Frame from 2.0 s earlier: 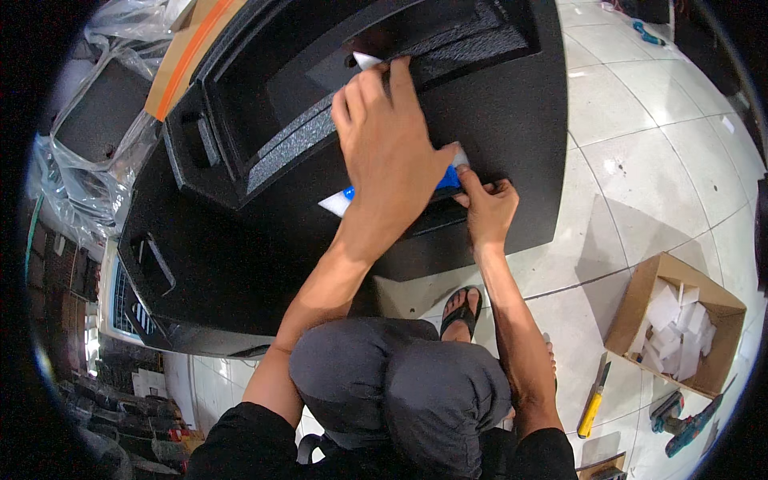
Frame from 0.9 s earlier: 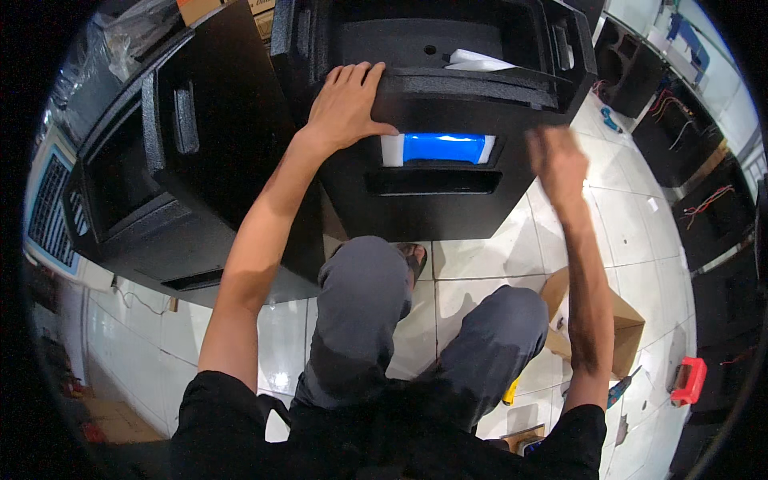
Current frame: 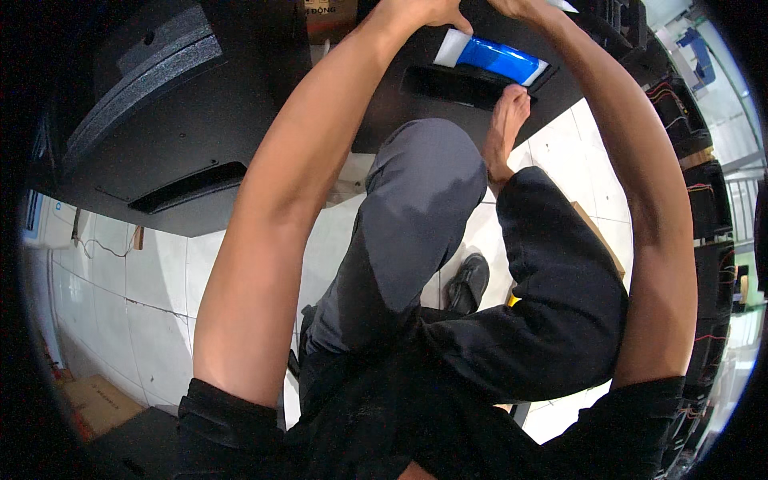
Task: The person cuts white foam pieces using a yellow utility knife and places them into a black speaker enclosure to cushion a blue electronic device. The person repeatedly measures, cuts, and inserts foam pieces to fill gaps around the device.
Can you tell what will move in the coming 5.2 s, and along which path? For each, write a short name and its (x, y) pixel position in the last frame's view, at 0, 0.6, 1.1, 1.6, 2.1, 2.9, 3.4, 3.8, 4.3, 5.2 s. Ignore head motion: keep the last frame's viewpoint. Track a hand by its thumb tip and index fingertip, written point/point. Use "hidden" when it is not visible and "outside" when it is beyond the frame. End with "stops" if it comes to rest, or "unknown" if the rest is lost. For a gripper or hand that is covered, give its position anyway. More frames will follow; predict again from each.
left hand: (469, 28)/outside (466, 24)/outside (477, 30)/outside (471, 26)/outside (476, 17)/outside (487, 77)/(500, 49) (491, 64)/(502, 48) (485, 63)/(496, 43) (484, 64)/(497, 43) (486, 85)/(500, 64)
right hand: outside (511, 64)/(511, 60) (525, 63)/(515, 64) (495, 66)/(495, 63) (507, 46)/(498, 50) (496, 90)/(516, 55) (510, 71)/(514, 50) (501, 69)/(505, 49) (505, 72)/(508, 52) (508, 88)/(521, 64)

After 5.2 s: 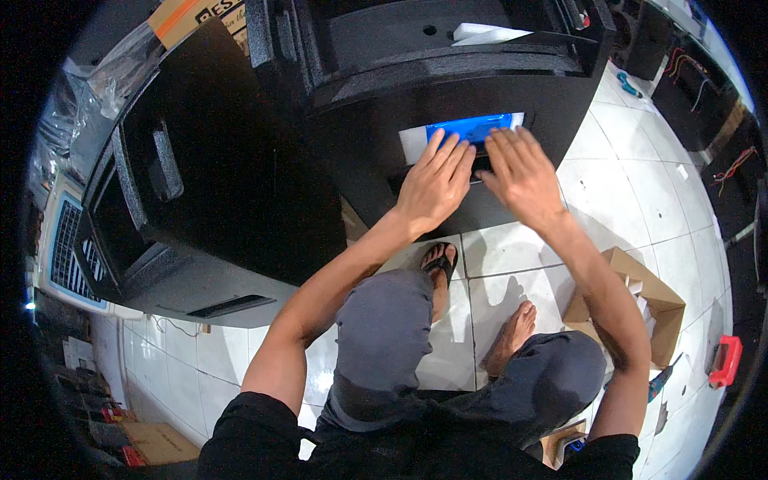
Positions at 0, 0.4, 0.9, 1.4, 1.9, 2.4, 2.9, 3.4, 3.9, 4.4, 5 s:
white foam sheet: (490, 30) (490, 30) (490, 30) (490, 30) (490, 30) (490, 30) (490, 30) (467, 23) (481, 63) (569, 267) (623, 283)
yellow utility knife: hidden hidden hidden hidden hidden hidden hidden hidden hidden (544, 363) (591, 378)
left hand: (463, 173)/(467, 147) (425, 124)/(413, 53) (421, 116)/(405, 64) (420, 80)/(410, 59) (428, 124)/(405, 53) (446, 126)/(409, 55) (428, 94)/(385, 58) (448, 21)/(442, 8) (398, 33)/(416, 34) (551, 252)/(553, 244) (615, 282)/(616, 267)
right hand: (486, 170)/(490, 137) (461, 128)/(438, 56) (443, 139)/(440, 71) (457, 113)/(453, 64) (463, 130)/(463, 72) (606, 34)/(598, 48) (589, 48)/(602, 74) (630, 180)/(633, 166) (599, 340)/(599, 335) (531, 380)/(550, 383) (590, 378)/(602, 372)

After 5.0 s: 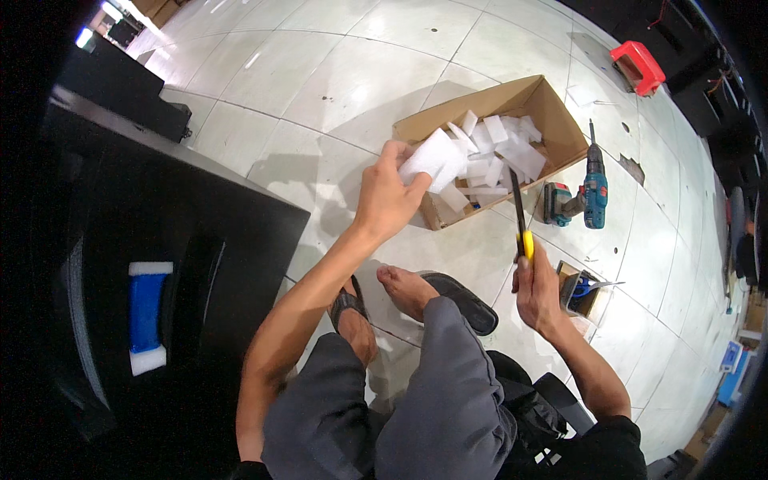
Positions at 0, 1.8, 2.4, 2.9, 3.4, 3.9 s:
white foam sheet: (433, 161) (441, 175) (445, 174) (439, 194) (433, 193) (415, 170)
yellow utility knife: (524, 235) (475, 206) (467, 209) (461, 205) (462, 205) (477, 209)
left hand: (421, 173)/(409, 154) (440, 186)/(436, 169) (454, 181)/(423, 153) (440, 168)/(426, 158) (431, 158)/(418, 151) (389, 129)/(380, 122)
right hand: (513, 266)/(520, 244) (476, 227)/(489, 210) (470, 232)/(480, 207) (463, 228)/(477, 213) (467, 229)/(477, 211) (482, 230)/(494, 220)

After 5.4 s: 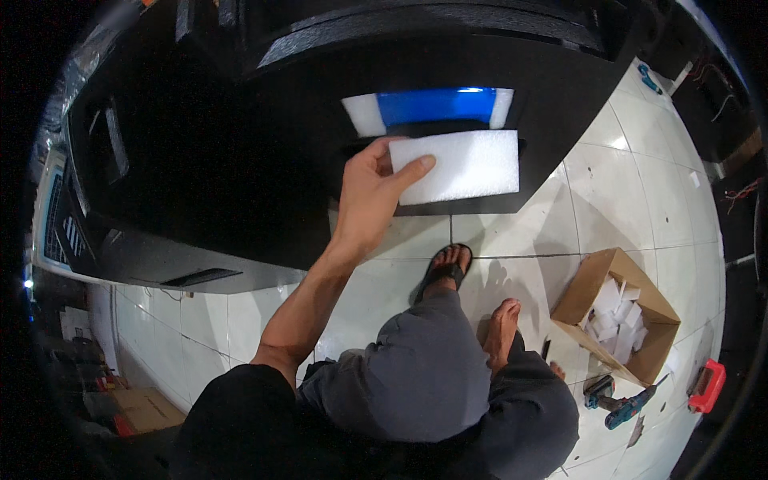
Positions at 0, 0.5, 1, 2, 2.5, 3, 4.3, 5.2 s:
white foam sheet: (456, 167) (454, 127) (448, 113) (441, 110) (445, 110) (443, 110) (442, 103) (435, 104)
left hand: (430, 164)/(422, 150) (424, 110)/(427, 118) (408, 109)/(424, 126) (400, 101)/(411, 116) (410, 141)/(437, 38) (409, 134)/(443, 33) (410, 125)/(438, 29) (364, 82)/(352, 7)
right hand: (543, 366)/(552, 364) (502, 136)/(495, 149) (495, 113)/(479, 131) (483, 95)/(469, 114) (471, 130)/(495, 101) (475, 124)/(494, 100) (507, 153)/(531, 142) (421, 132)/(408, 106)

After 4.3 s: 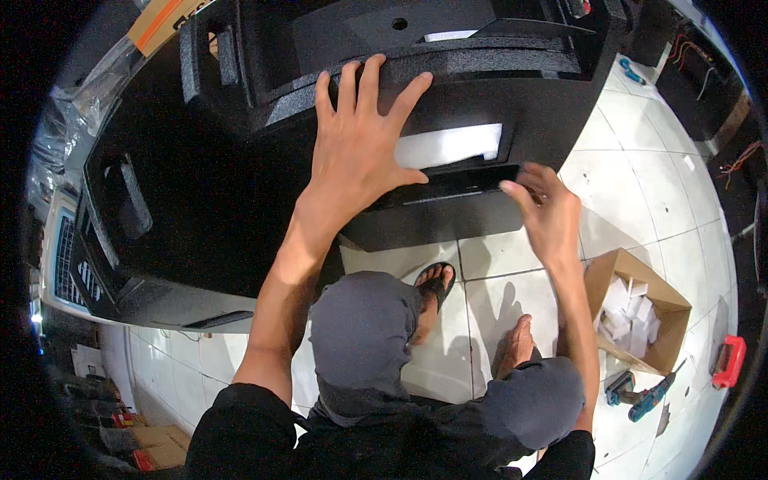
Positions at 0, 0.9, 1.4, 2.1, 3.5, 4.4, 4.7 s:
white foam sheet: (448, 145) (440, 145) (439, 145) (455, 153) (452, 167) (455, 172) (465, 171)
left hand: (419, 167)/(438, 76) (371, 128)/(353, 56) (361, 114)/(350, 55) (370, 130)/(362, 59) (362, 161)/(362, 67) stops
right hand: (511, 183)/(532, 169) (428, 172)/(415, 149) (422, 168)/(408, 148) (429, 177)/(417, 154) (405, 179)/(411, 180) (411, 176)/(404, 178) (413, 174)/(407, 175)

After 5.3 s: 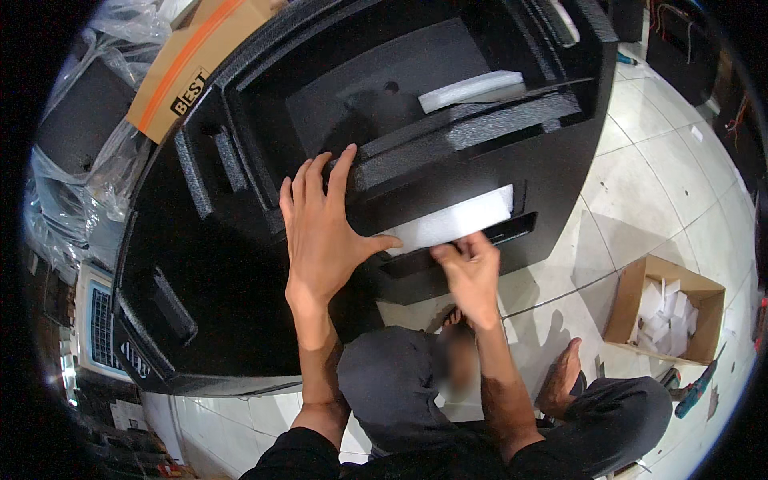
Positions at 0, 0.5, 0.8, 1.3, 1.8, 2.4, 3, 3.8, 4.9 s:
white foam sheet: (454, 220) (445, 219) (450, 230) (452, 237) (450, 241) (450, 214) (460, 220) (482, 224) (388, 172)
left hand: (386, 240)/(355, 149) (430, 210)/(400, 122) (429, 213)/(403, 127) (426, 220)/(404, 127) (427, 220)/(404, 129) (391, 233)/(365, 138) (382, 234)/(361, 139) (378, 234)/(364, 141) (318, 175)/(315, 117)
right hand: (434, 246)/(441, 227) (475, 210)/(479, 197) (474, 214)/(475, 212) (473, 214)/(474, 216) (477, 209)/(476, 224) (424, 239)/(430, 228) (412, 237)/(416, 236) (423, 231)/(417, 235) (666, 404)/(667, 409)

